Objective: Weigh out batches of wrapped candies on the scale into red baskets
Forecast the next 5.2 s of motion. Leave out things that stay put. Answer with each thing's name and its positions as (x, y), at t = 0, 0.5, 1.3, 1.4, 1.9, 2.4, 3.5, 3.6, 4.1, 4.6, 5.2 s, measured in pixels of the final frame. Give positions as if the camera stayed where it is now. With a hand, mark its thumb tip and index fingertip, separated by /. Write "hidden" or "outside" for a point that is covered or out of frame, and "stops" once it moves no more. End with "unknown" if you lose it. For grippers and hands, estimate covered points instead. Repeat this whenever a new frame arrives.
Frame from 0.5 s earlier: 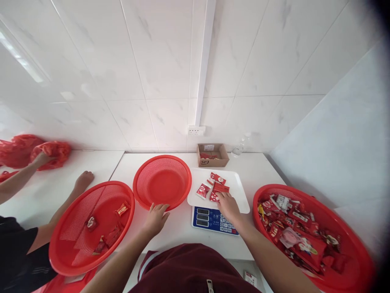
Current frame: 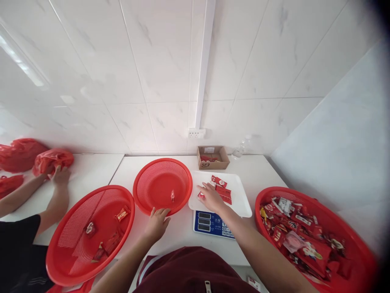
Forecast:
red plastic basket: (163, 186) (162, 187) (162, 186) (162, 186) (162, 187) (163, 187) (150, 171) (145, 169) (137, 163) stops
red polka-dot candy packet: (191, 202) (159, 206) (159, 206) (159, 206) (159, 206) (159, 206) hidden hidden hidden hidden hidden
red and white candy packet: (202, 196) (201, 188) (163, 183) (163, 183) (163, 183) (163, 183) (163, 183) (163, 183) (163, 183) (163, 183) hidden
red and yellow candy packet: (224, 194) (224, 194) (221, 193) (221, 188) (151, 175) (151, 175) (151, 175) (151, 175) (151, 175) (151, 175) hidden
left hand: (168, 217)/(171, 211) (167, 217)/(171, 211) (168, 217)/(172, 210) (168, 218)/(172, 210) (168, 218)/(172, 210) (168, 218)/(172, 210) (162, 188)/(162, 185) (158, 184)/(158, 181) (140, 194)/(129, 186) (163, 194)/(153, 183) (203, 215)/(198, 199)
right hand: (198, 197)/(196, 186) (201, 186)/(200, 179) (221, 194)/(218, 190) (217, 188)/(215, 185) (209, 183)/(212, 176) (217, 189)/(211, 184) (220, 217)/(218, 213) (219, 218)/(217, 214) (241, 216)/(238, 213) (270, 226)/(272, 219) (280, 236)/(271, 221)

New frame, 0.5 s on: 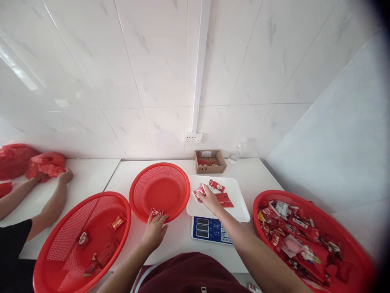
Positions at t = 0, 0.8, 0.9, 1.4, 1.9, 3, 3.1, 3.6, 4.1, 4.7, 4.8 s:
red plastic basket: (160, 193) (160, 193) (160, 192) (160, 193) (160, 193) (147, 176) (142, 174) (134, 168) stops
red and white candy packet: (199, 193) (160, 189) (160, 189) (160, 189) (160, 189) (160, 189) (160, 189) (160, 189) (160, 189) hidden hidden
red and yellow candy packet: (224, 199) (219, 198) (219, 193) (148, 181) (148, 181) (148, 181) (148, 181) (148, 181) (148, 181) hidden hidden
left hand: (165, 224)/(169, 217) (165, 225)/(169, 217) (165, 225)/(169, 217) (165, 225)/(170, 217) (165, 225)/(170, 216) (160, 194)/(160, 190) (155, 189)/(155, 186) (136, 200)/(126, 193) (160, 200)/(150, 189) (201, 221)/(196, 205) (206, 224)/(201, 208)
right hand: (199, 191)/(198, 183) (219, 199)/(216, 194) (215, 193)/(213, 189) (207, 187)/(209, 180) (215, 194)/(209, 189) (218, 223)/(217, 219) (217, 224)/(216, 220) (239, 221)/(236, 218) (268, 231)/(270, 223) (278, 240)/(269, 225) (285, 239)/(277, 226)

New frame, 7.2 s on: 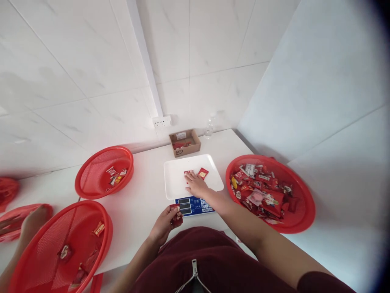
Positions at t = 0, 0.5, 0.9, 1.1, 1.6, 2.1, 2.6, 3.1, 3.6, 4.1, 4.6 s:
dark red candy packet: (176, 216) (185, 210) (188, 210) (189, 210) (188, 211) (187, 212) (188, 213) (187, 215) (187, 215) (187, 215) (184, 197)
left hand: (178, 206)/(179, 208) (191, 200)/(190, 202) (196, 202)/(193, 204) (196, 202)/(193, 204) (196, 204)/(193, 206) (193, 205)/(192, 206) (195, 206)/(192, 207) (194, 207)/(192, 209) (194, 208)/(191, 209) (194, 208)/(191, 210) (190, 192)/(186, 189)
right hand: (185, 188)/(182, 176) (236, 189)/(237, 182) (236, 197)/(234, 190) (243, 199)/(240, 189) (237, 198)/(239, 197) (239, 195)/(237, 194) (238, 201)/(234, 200) (244, 205)/(244, 206) (240, 202)/(235, 201) (235, 203)/(232, 196) (238, 201)/(234, 198)

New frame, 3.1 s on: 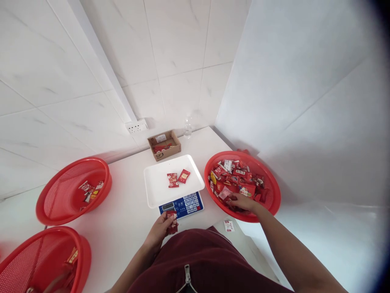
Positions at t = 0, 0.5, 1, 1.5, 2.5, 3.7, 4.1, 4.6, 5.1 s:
dark red candy packet: (172, 222) (172, 222) (171, 222) (166, 204) (160, 195) stops
dark red candy packet: hidden hidden hidden hidden (222, 202) (125, 239) (141, 216) (148, 209) (150, 219)
left hand: (176, 214)/(175, 215) (176, 214)/(174, 216) (175, 215)/(174, 216) (170, 199)/(167, 195) (160, 223)/(161, 219) (148, 227)/(150, 224) (147, 229)/(149, 224) (144, 232)/(146, 228) (146, 229)/(148, 225)
right hand: (224, 202)/(225, 202) (220, 200)/(217, 199) (215, 201)/(213, 194) (218, 199)/(216, 196) (231, 183)/(234, 181) (175, 200)/(176, 198) (176, 194)/(173, 187) (176, 187)/(173, 178) (180, 191)/(175, 185)

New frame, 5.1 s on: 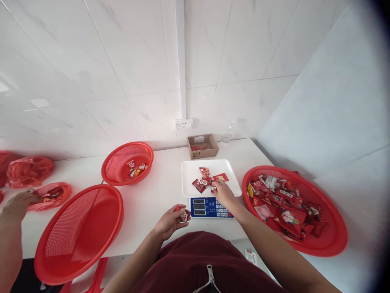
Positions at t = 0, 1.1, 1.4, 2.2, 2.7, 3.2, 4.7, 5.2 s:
red candy packet with yellow label: (221, 177) (215, 178) (212, 177) (212, 171) stops
dark red candy packet: (183, 215) (181, 217) (182, 216) (183, 217) (201, 204) (205, 186) stops
left hand: (185, 209)/(185, 207) (181, 212)/(181, 210) (183, 210)/(183, 208) (186, 218)/(183, 214) (195, 211)/(189, 206) (188, 222)/(186, 220) (222, 284)/(215, 279) (229, 292)/(220, 285)
right hand: (215, 189)/(210, 182) (212, 181)/(211, 175) (214, 182)/(210, 175) (208, 191)/(205, 186) (202, 196)/(203, 199) (215, 198)/(215, 198) unknown

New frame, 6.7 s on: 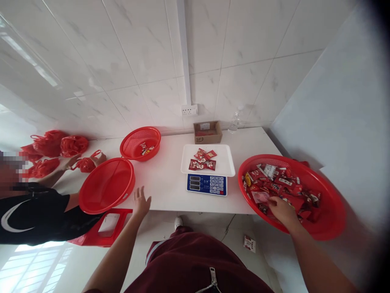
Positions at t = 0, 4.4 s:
red plastic basket: (107, 186) (150, 181)
left hand: (148, 196)/(142, 187) (169, 202)/(173, 193)
right hand: (268, 202)/(265, 202) (169, 179)/(167, 174)

